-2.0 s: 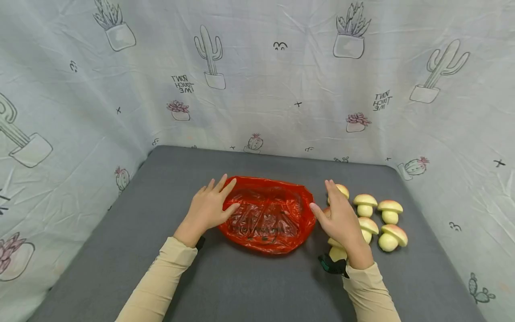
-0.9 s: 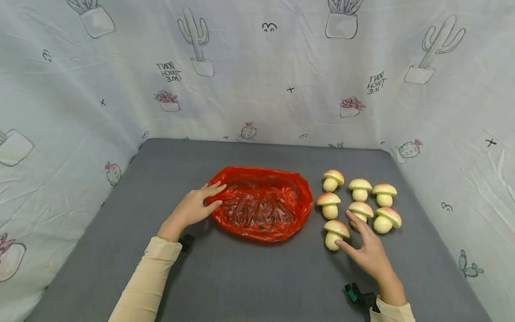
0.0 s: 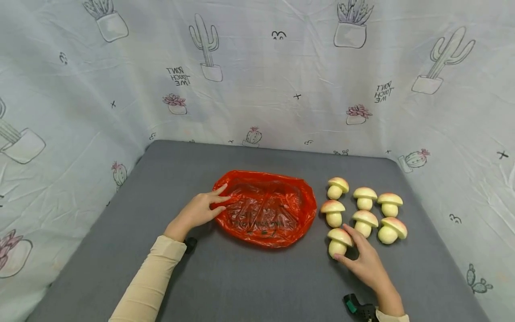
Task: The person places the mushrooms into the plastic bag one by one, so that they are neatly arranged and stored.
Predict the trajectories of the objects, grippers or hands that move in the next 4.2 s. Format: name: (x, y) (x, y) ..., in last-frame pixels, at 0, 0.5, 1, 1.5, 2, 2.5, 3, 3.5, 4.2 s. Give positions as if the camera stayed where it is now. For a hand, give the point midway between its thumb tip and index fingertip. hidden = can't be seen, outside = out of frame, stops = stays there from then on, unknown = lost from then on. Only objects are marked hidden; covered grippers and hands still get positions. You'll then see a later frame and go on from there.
cream toy mushroom with pink cap: (339, 243) (338, 243) (341, 242) (333, 236) (306, 220) (277, 200) (257, 196) (245, 196) (237, 197)
right hand: (337, 242) (336, 243) (339, 242) (331, 234) (303, 219) (274, 199) (252, 194) (240, 194) (232, 195)

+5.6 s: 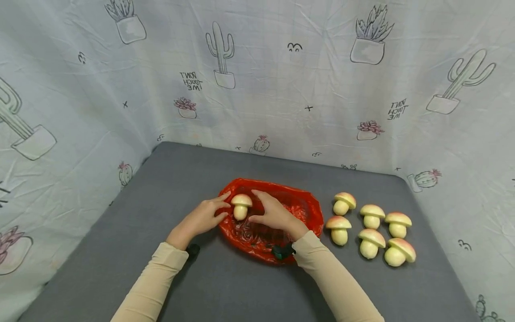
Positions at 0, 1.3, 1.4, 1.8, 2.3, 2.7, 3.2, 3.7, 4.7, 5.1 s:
cream toy mushroom with pink cap: (339, 230) (339, 230) (339, 230) (339, 230) (339, 229) (340, 227) (338, 217) (327, 215) (279, 202) (266, 202)
right hand: (247, 205) (335, 220) (336, 222) (339, 225) (339, 228) (340, 226) (338, 217) (327, 214) (276, 202) (263, 202)

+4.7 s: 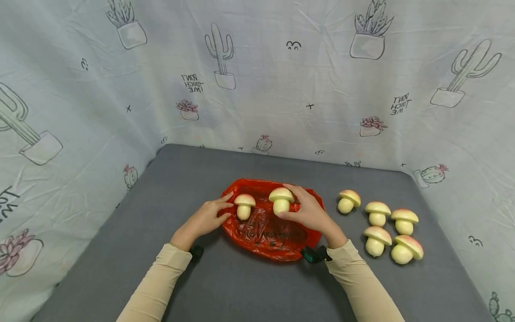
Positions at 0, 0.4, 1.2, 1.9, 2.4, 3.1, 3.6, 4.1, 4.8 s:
cream toy mushroom with pink cap: (281, 200) (269, 201) (264, 205) stops
right hand: (278, 201) (266, 201) (261, 205) (263, 205) (267, 204) (295, 204) (333, 210) (367, 222) (376, 235)

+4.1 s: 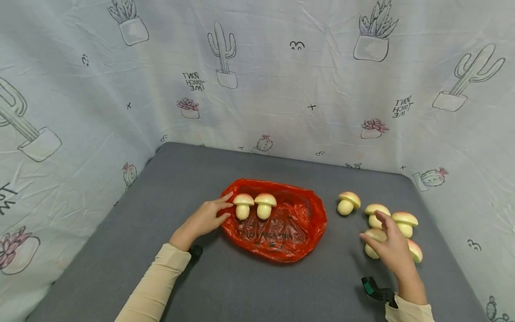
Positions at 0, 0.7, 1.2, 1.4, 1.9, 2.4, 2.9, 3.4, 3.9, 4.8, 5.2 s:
cream toy mushroom with pink cap: (374, 243) (374, 243) (375, 243) (375, 242) (372, 238) (361, 231) (350, 218) (325, 214) (298, 208) (286, 209) (284, 207)
right hand: (367, 224) (376, 238) (375, 242) (375, 243) (371, 237) (362, 228) (350, 219) (324, 214) (295, 207) (282, 207) (281, 206)

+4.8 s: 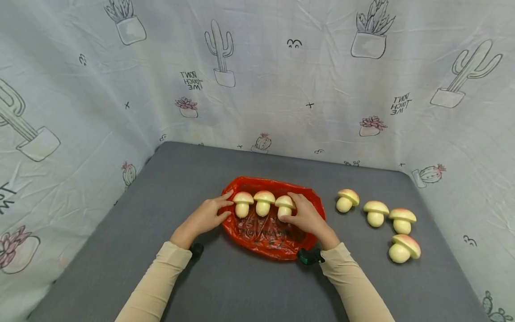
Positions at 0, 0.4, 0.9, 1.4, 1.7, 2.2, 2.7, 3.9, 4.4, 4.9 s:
right hand: (282, 206) (281, 204) (281, 204) (287, 204) (302, 203) (343, 208) (394, 218) (406, 245) stops

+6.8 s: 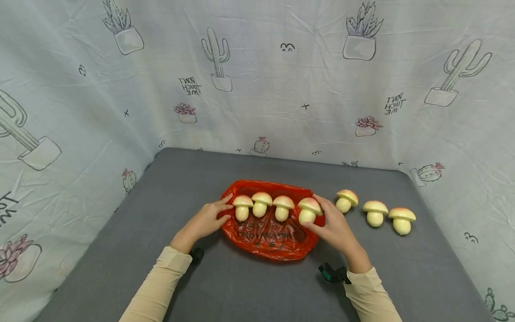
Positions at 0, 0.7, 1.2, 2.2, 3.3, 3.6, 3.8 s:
right hand: (307, 210) (301, 210) (300, 211) (323, 204) (344, 200) stops

